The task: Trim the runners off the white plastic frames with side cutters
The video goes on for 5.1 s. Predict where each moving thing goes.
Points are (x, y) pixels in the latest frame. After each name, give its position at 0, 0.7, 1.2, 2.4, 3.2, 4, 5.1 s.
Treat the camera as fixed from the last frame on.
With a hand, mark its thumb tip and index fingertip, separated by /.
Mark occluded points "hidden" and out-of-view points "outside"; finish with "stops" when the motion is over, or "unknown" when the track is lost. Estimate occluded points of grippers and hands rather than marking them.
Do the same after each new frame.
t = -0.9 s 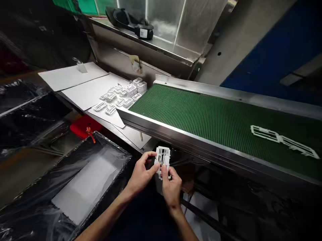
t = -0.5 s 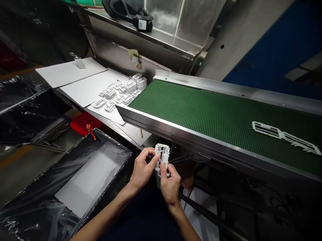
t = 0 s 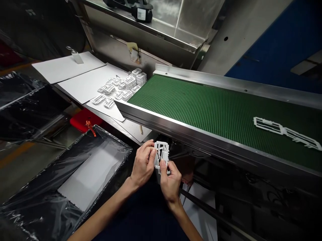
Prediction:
stack of white plastic frames: (162, 155) (162, 156) (161, 156) (161, 158) (163, 158) (150, 150) (163, 161)
white plastic frame: hidden hidden hidden hidden hidden (169, 165) (179, 167)
left hand: (155, 150)/(158, 153) (157, 151)/(158, 155) (156, 149)/(160, 150) (159, 153)/(159, 155) (167, 155)/(163, 141) (151, 141)/(155, 134) (163, 144)/(170, 148)
right hand: (162, 163)/(160, 168) (163, 163)/(161, 171) (163, 162)/(162, 171) (171, 163)/(159, 168) (165, 167)/(165, 177) (171, 171)/(166, 170) (177, 172)/(175, 168)

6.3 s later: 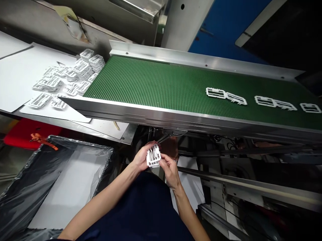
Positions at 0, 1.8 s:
stack of white plastic frames: (153, 156) (154, 174)
right hand: (158, 162)/(155, 155) (152, 187)/(155, 159)

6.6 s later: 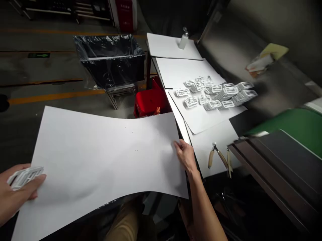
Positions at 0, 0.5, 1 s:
large white paper sheet: (108, 161) outside outside

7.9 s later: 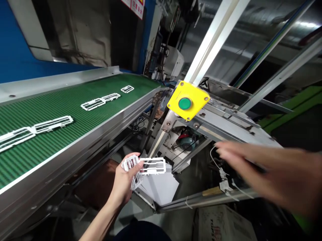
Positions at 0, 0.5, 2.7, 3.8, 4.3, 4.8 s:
stack of white plastic frames: (132, 169) (153, 171) hidden hidden hidden hidden
white plastic frame: (15, 138) (15, 138) outside hidden hidden hidden
white plastic frame: (152, 166) (174, 178) hidden hidden hidden hidden
left hand: (144, 162)/(139, 155) (168, 174)/(163, 162) unknown
right hand: (231, 158)/(218, 145) (180, 180)/(174, 163) (8, 148)/outside unknown

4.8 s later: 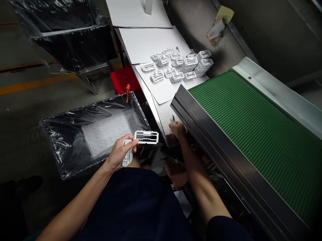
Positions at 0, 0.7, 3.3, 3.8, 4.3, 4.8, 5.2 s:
stack of white plastic frames: (127, 153) (142, 165) hidden hidden (194, 199) (176, 194) (176, 196)
side cutters with tan handles: (174, 120) (165, 183) hidden hidden outside (181, 225) (181, 221)
white plastic frame: (146, 137) (163, 151) hidden hidden (182, 224) (167, 218) (168, 221)
left hand: (139, 141)/(136, 144) (155, 153)/(152, 155) unknown
right hand: (171, 124)/(171, 125) (169, 176)/(165, 173) unknown

